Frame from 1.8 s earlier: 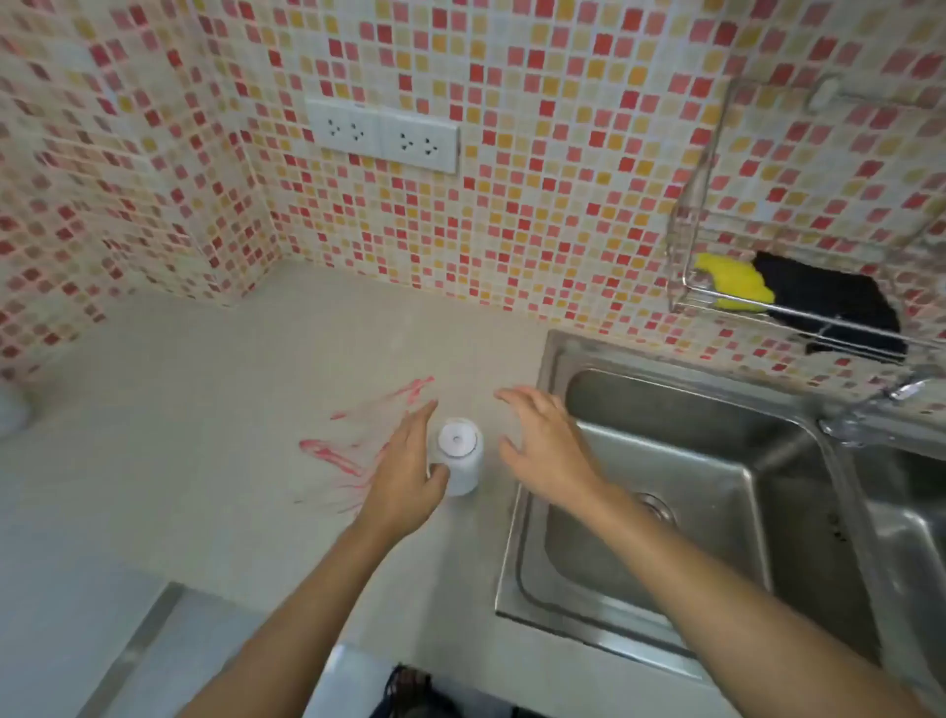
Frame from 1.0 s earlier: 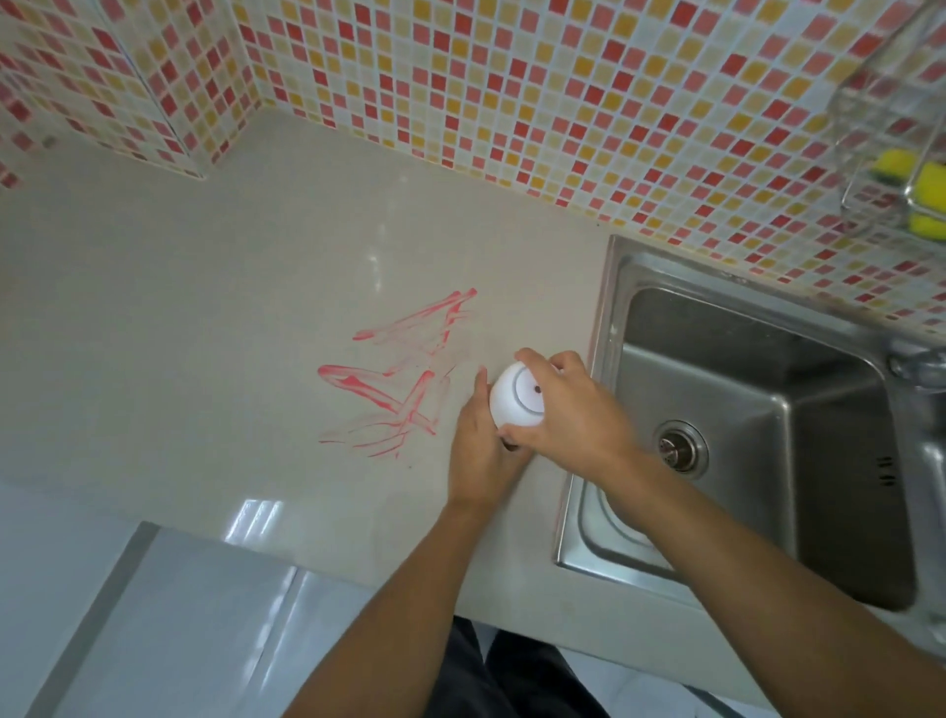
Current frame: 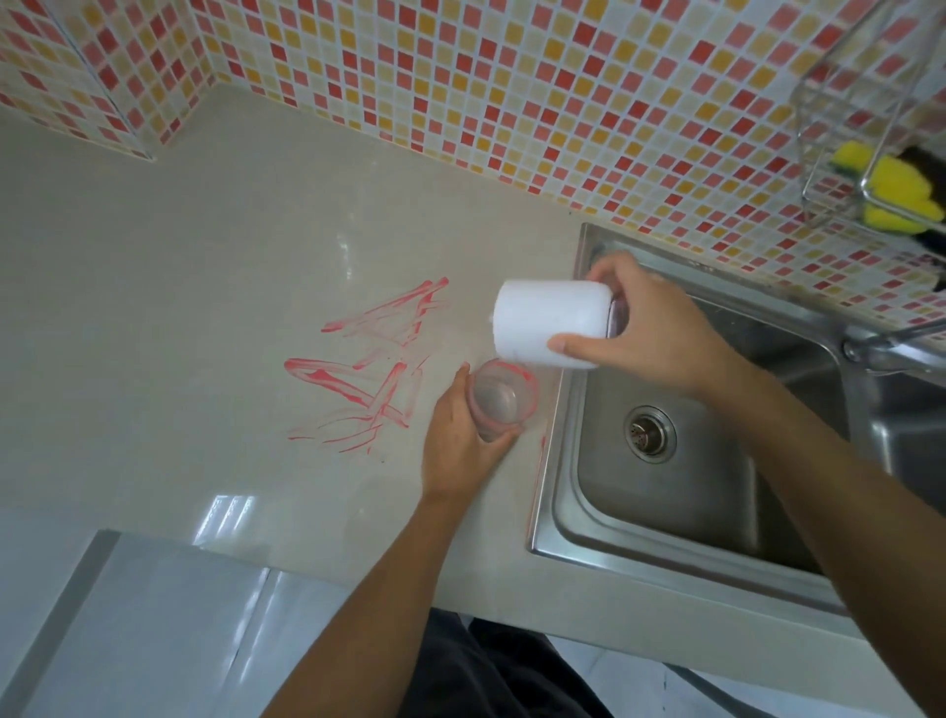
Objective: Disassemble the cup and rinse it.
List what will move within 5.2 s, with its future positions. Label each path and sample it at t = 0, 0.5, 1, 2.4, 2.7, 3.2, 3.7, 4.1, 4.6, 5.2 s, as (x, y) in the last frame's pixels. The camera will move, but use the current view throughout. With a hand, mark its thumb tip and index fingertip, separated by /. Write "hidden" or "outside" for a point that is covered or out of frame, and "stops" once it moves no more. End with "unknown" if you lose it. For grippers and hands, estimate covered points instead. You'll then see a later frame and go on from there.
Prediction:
clear plastic cup: (501, 397) (501, 398) (502, 398) (689, 461) (698, 454) (753, 430) (921, 368) (929, 361) outside (935, 364)
chrome faucet handle: (866, 352) (866, 352) (866, 352) (866, 352) (866, 352) (866, 352) (881, 361) (901, 360) (895, 359) (881, 358)
left hand: (526, 425)/(463, 364) (537, 420)/(482, 373) (530, 419)/(486, 376) (627, 480)/(670, 432) (630, 472)/(687, 421) (714, 450)/(740, 392) (901, 400)/(882, 325) (905, 393)/(893, 320) outside/(931, 363) (917, 399)/(906, 334)
right hand: (555, 343)/(586, 283) (528, 361)/(554, 318) (522, 371)/(566, 303) (727, 537)/(728, 515) (727, 536)/(728, 512) (790, 491)/(831, 465) (906, 365)/(906, 362) (847, 389)/(852, 361) (848, 396)/(848, 354) (844, 391)/(841, 358)

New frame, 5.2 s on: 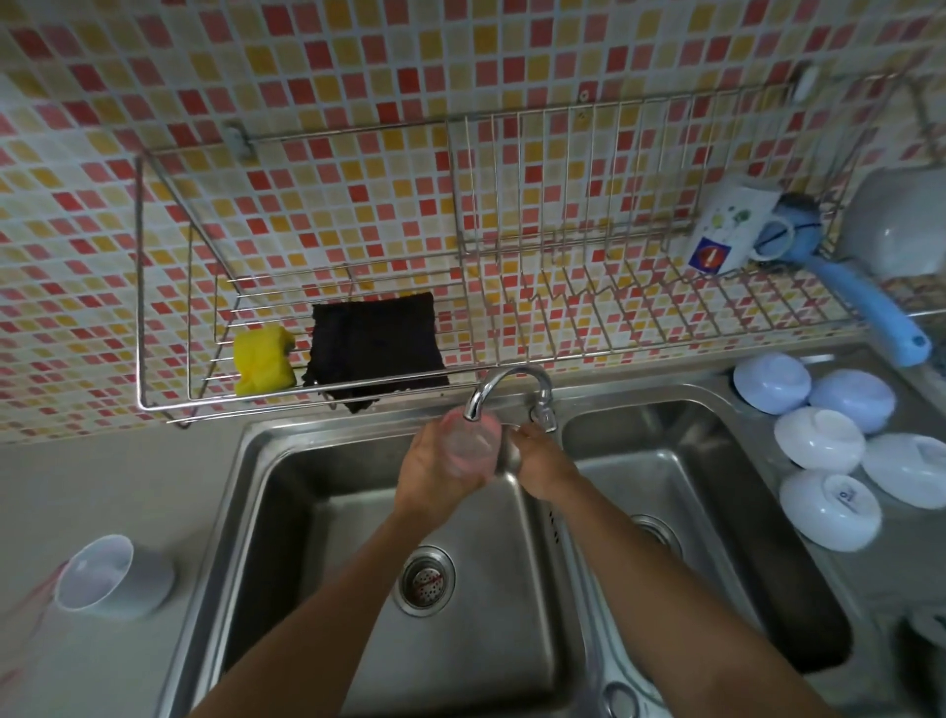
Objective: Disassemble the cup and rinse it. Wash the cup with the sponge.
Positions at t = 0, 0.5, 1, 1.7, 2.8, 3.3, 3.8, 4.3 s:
clear plastic cup: (469, 444) (463, 461) (456, 499) (432, 531) (319, 561) (220, 551) (212, 546) (250, 521)
yellow sponge: (263, 360) (263, 360) (263, 360) (263, 360) (263, 360) (247, 357) (222, 491) (283, 538)
left hand: (490, 478)/(459, 420) (490, 499)/(458, 441) (471, 542)/(450, 480) (424, 560)/(426, 496) (309, 618)/(302, 535) (233, 595)/(195, 529) (217, 576)/(201, 512) (247, 559)/(237, 480)
right hand: (516, 469)/(506, 436) (548, 417)/(546, 405) (536, 535)/(557, 486) (537, 558)/(559, 498) (320, 462)/(304, 439) (220, 377)/(248, 337) (200, 511)/(193, 474) (273, 575)/(255, 538)

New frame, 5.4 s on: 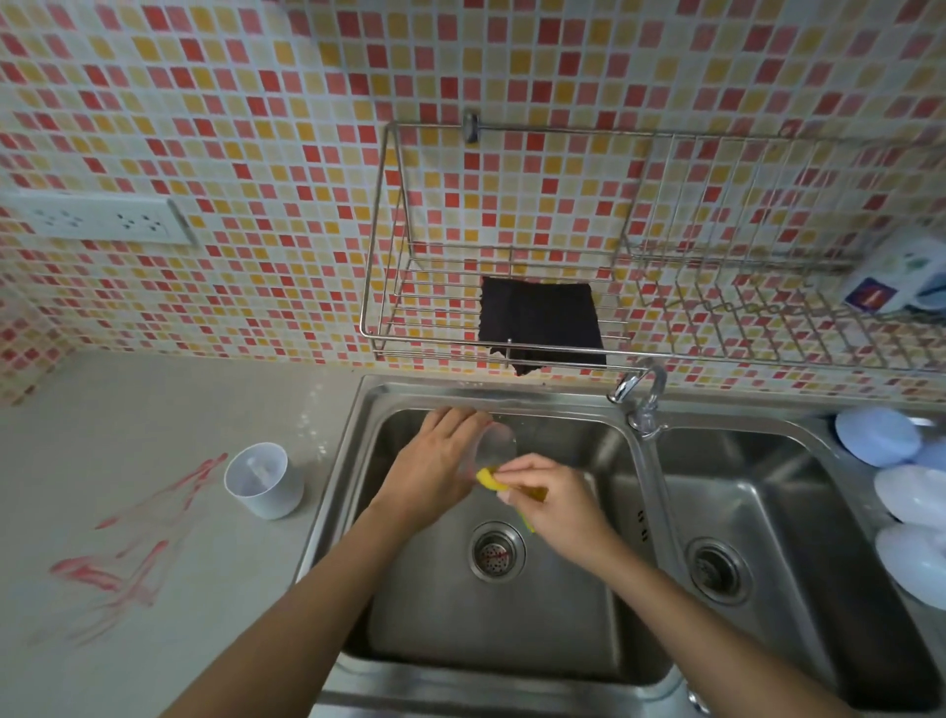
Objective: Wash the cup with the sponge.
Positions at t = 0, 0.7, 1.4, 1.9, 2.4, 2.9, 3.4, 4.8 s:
clear plastic cup: (489, 449) (473, 437) (474, 442) (477, 449) (487, 436) (467, 448) (468, 430) (469, 438)
yellow sponge: (506, 487) (488, 452) (472, 469) (485, 467) (505, 445) (483, 471) (479, 444) (490, 446)
left hand: (476, 473)/(486, 418) (484, 491)/(470, 411) (466, 473)/(483, 405) (463, 485)/(493, 422) (471, 458)/(500, 400) (452, 480)/(481, 412) (479, 483)/(466, 399) (452, 472)/(486, 400)
right hand: (503, 492)/(489, 475) (496, 466)/(489, 454) (492, 477)/(469, 460) (500, 495)/(472, 479) (526, 477)/(494, 461) (496, 498)/(476, 474) (490, 456)/(478, 447) (518, 475)/(483, 458)

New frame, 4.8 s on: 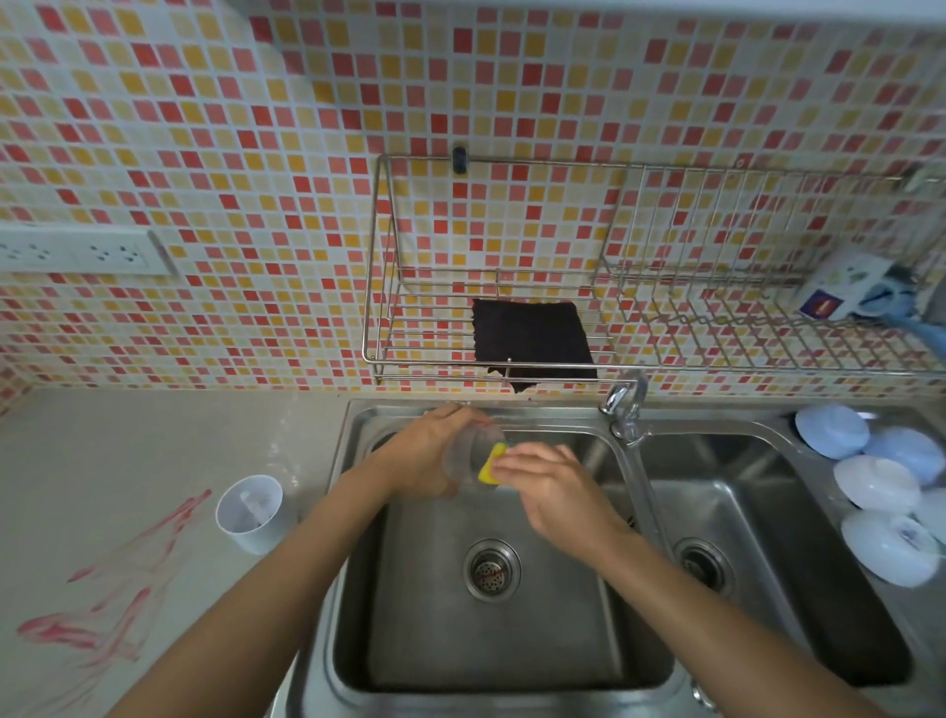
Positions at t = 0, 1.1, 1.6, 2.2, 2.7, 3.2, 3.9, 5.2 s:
left hand: (459, 491)/(487, 419) (471, 483)/(481, 412) (467, 484)/(479, 408) (465, 492)/(476, 411) (484, 492)/(468, 407) (480, 484)/(482, 408) (476, 489)/(478, 409) (472, 505)/(488, 427)
right hand: (523, 490)/(489, 475) (511, 481)/(486, 475) (513, 480)/(486, 476) (508, 487)/(482, 474) (489, 478)/(475, 469) (502, 480)/(477, 470) (519, 481)/(495, 468) (507, 488)/(481, 480)

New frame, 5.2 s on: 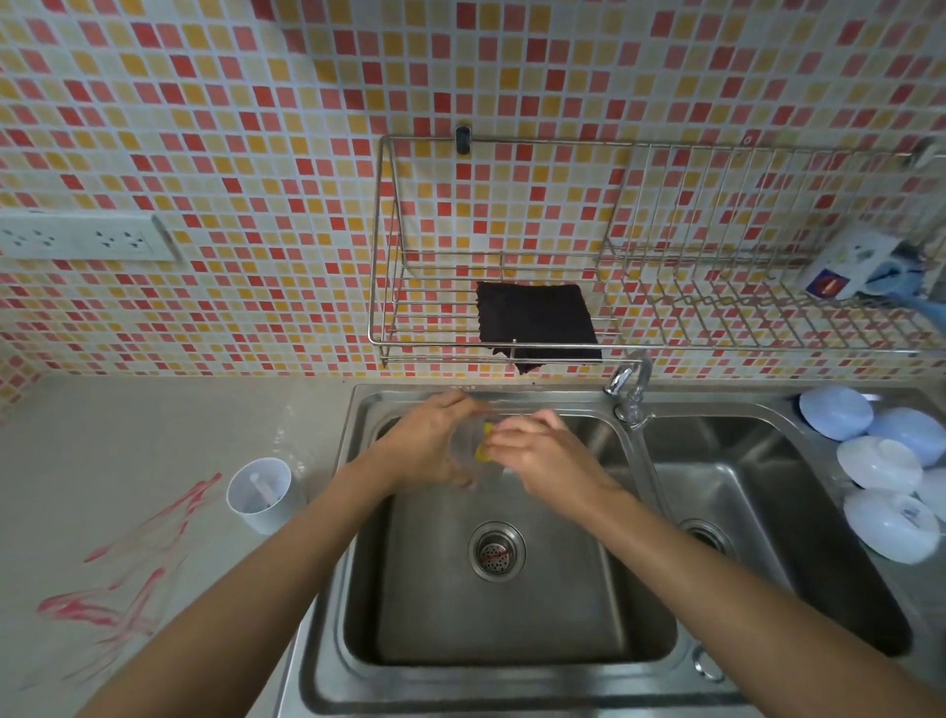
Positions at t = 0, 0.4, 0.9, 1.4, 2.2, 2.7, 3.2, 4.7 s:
yellow sponge: (485, 441) (481, 451) (494, 449) (481, 459) (487, 470) (480, 471) (487, 453) (531, 380)
left hand: (479, 484)/(494, 408) (468, 493)/(485, 416) (466, 484)/(475, 405) (470, 488)/(480, 408) (476, 500)/(474, 426) (470, 490)/(468, 413) (472, 493)/(481, 416) (502, 485)/(486, 416)
right hand: (513, 467)/(487, 460) (512, 483)/(480, 474) (523, 470)/(490, 463) (501, 482)/(478, 473) (506, 489)/(482, 484) (485, 477)/(466, 469) (512, 466)/(483, 463) (528, 360)/(532, 351)

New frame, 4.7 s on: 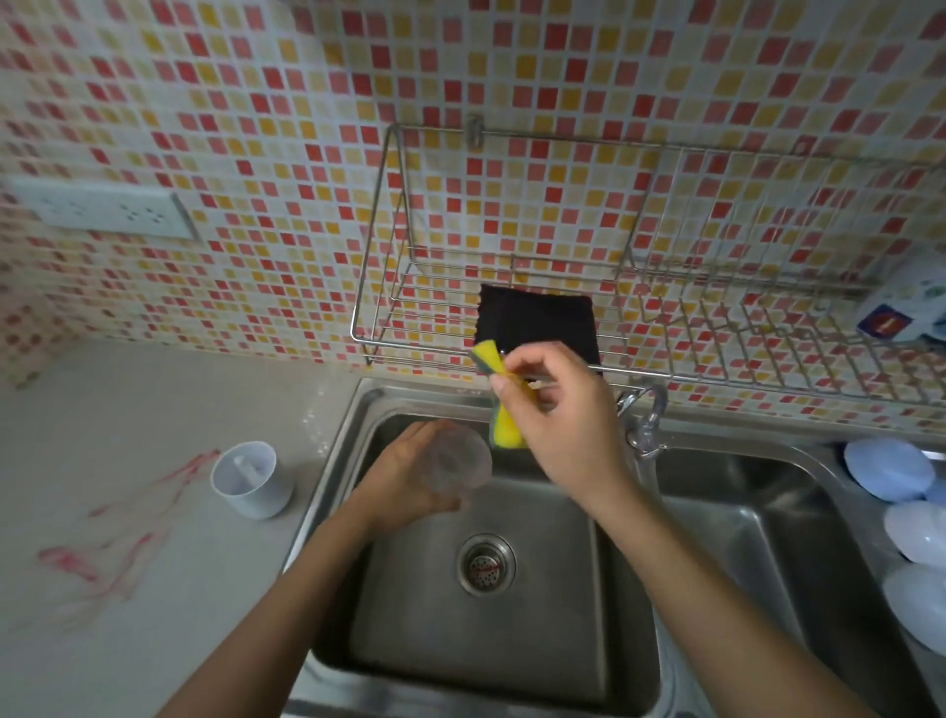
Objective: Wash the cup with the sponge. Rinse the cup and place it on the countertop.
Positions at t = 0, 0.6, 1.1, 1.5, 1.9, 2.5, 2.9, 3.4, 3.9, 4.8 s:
clear plastic cup: (452, 460) (436, 479) (541, 464) (584, 442) (602, 444) (578, 449) (600, 449) (604, 472) (581, 465) (524, 540)
yellow sponge: (506, 397) (430, 330) stops
left hand: (470, 505)/(466, 428) (451, 521)/(440, 442) (560, 507)/(547, 438) (595, 483)/(586, 419) (622, 484)/(599, 428) (596, 483)/(581, 429) (621, 476)/(587, 426) (620, 507)/(596, 450) (602, 498)/(579, 448) (533, 559)/(519, 506)
right hand: (500, 376)/(505, 366) (426, 302)/(421, 311) (650, 447)/(650, 446) (626, 465)/(621, 433) (630, 476)/(619, 458) (624, 478)/(616, 447) (625, 477)/(617, 445) (622, 477)/(618, 445) (623, 457)/(619, 455) (626, 548)/(639, 514)

